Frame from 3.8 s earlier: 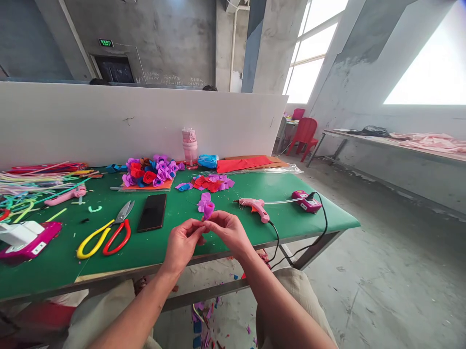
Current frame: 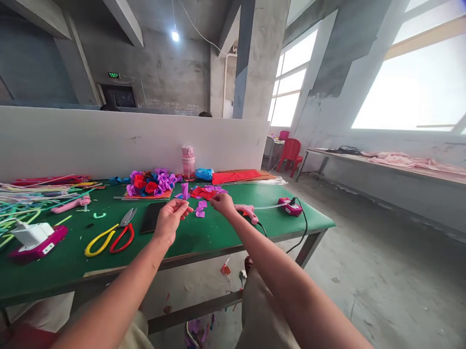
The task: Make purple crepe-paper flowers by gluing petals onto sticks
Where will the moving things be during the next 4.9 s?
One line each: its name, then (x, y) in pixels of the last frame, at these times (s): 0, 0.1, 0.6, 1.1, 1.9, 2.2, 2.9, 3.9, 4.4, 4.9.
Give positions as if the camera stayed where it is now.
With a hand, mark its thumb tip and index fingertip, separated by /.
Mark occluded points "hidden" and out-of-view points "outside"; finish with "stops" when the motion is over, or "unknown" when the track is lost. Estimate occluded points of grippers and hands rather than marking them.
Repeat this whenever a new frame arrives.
purple paper flower on a stick: (185, 193) (181, 201) (183, 194) (190, 195) (197, 196) (211, 199) (209, 207) (210, 209) (207, 204) (198, 196)
pink hot glue gun with glue stick: (247, 210) (247, 210) (247, 210) (247, 210) (247, 210) (247, 210) hidden (227, 216) (232, 206) (227, 199)
purple crepe-paper petal: hidden hidden hidden (205, 202) (218, 210) (218, 214) (211, 223) stops
left hand: (190, 205)/(187, 207) (186, 208)/(183, 210) (185, 202)/(184, 207) (198, 203)/(195, 210) (204, 204)/(200, 208) (219, 210)/(216, 212) (213, 218)/(207, 221) (208, 224)/(205, 227) (207, 208)/(208, 214) (204, 203)/(206, 205)
right hand: (211, 201)/(210, 204) (208, 199)/(206, 200) (204, 201)/(206, 204) (209, 200)/(209, 207) (220, 206)/(218, 214) (221, 210)/(218, 218) unknown

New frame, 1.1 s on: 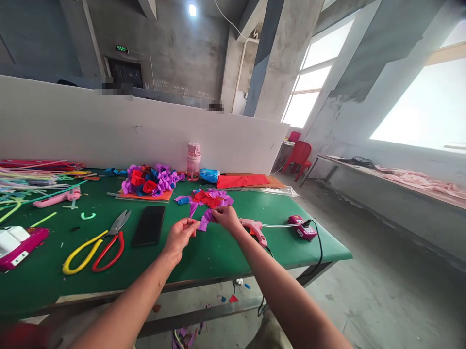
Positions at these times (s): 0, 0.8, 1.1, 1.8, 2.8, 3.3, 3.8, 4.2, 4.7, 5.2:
purple paper flower on a stick: (193, 210) (201, 210) (218, 218) (213, 224) (214, 226) (211, 221) (202, 212) (208, 212) (210, 216) (211, 216)
pink hot glue gun with glue stick: (253, 228) (253, 228) (253, 228) hidden (235, 241) (242, 231) (238, 223) (240, 224) (235, 227) (234, 227)
purple crepe-paper petal: (209, 215) (224, 231) (224, 238) (214, 245) stops
left hand: (202, 223)/(197, 229) (209, 222)/(203, 225) (226, 234)/(222, 233) (217, 240)/(210, 241) (210, 243)/(206, 248) (211, 227)/(211, 232) (209, 223)/(210, 222) stops
right hand: (214, 214)/(212, 222) (228, 228)/(223, 234) (229, 234)/(223, 240) unknown

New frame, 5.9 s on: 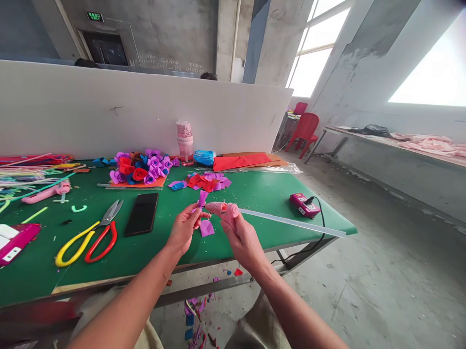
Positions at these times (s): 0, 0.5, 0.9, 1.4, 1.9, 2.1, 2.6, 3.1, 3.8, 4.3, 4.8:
purple paper flower on a stick: (202, 200) (200, 200) (198, 200) (201, 200) (203, 199) (205, 198) (209, 201) (201, 197) (198, 200) (207, 207) (208, 208)
pink hot glue gun with glue stick: (224, 210) (231, 208) (251, 210) (251, 215) (251, 215) (251, 215) (251, 215) (251, 215) (251, 215) (248, 214) (250, 218)
left hand: (203, 208)/(205, 204) (202, 207)/(204, 206) (202, 209)/(204, 213) (203, 211)/(204, 213) (205, 209)/(206, 210) (207, 209)/(208, 211) (210, 211)/(208, 212) (202, 208)/(202, 209) (204, 217)/(202, 216) (203, 223)/(199, 226) (203, 231)/(202, 227)
right hand: (225, 222)/(221, 211) (230, 218)/(227, 218) (249, 211)/(256, 225) (222, 208)/(215, 206) (211, 213)/(204, 208) (213, 214)/(205, 209) (215, 218)/(206, 211) (225, 215)/(221, 220) (269, 224)/(269, 230) (256, 223)/(261, 227) (257, 222)/(248, 225)

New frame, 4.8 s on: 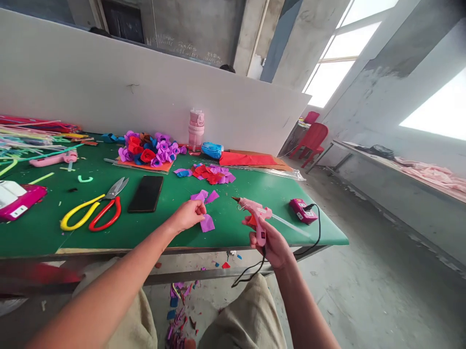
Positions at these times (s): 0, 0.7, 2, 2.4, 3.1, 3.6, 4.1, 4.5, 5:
pink hot glue gun with glue stick: (256, 211) (225, 220) (223, 220) (226, 219) (223, 221) (227, 220) (229, 218) (228, 219) (258, 210)
right hand: (259, 217)/(249, 219) (229, 228)/(231, 238) (229, 229)/(233, 236) (231, 226)/(238, 235) (228, 230)/(232, 237) (231, 228)/(238, 237) (233, 226)/(238, 236) (233, 227)/(238, 236) (260, 211)/(257, 223)

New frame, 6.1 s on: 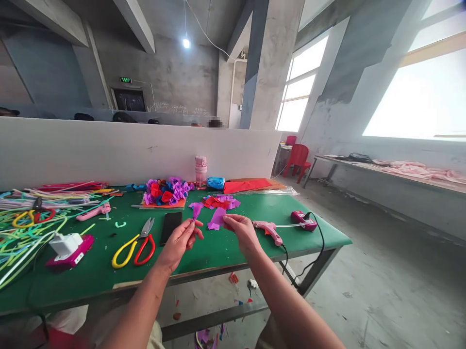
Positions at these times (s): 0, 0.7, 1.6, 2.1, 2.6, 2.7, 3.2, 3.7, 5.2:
purple paper flower on a stick: (197, 211) (197, 212) (204, 217) (204, 216) (205, 216) (205, 216) (204, 216) (203, 217) (208, 222)
purple crepe-paper petal: (219, 215) (206, 211) (207, 215) (207, 214) (207, 214) (207, 214) (206, 215) (204, 216) hidden
left hand: (197, 223)/(202, 227) (201, 226)/(202, 229) (204, 227)/(208, 230) stops
right hand: (223, 217)/(221, 219) (213, 213)/(208, 217) (211, 215)/(207, 220) (211, 215)/(207, 220) (211, 215)/(207, 220) (211, 215)/(207, 221) (210, 217)/(206, 222) (204, 229)/(201, 223) (210, 230)/(210, 224)

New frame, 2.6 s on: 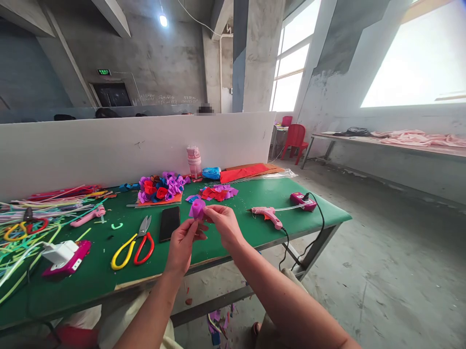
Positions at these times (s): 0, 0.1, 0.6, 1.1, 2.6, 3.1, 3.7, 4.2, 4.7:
right hand: (203, 208)/(200, 214) (204, 208)/(200, 215) (202, 210)/(200, 217) (197, 224)/(195, 218) (204, 224)/(205, 218) (202, 226)/(206, 224) (202, 225)/(207, 222) (202, 228)/(203, 222) (205, 232)/(201, 222)

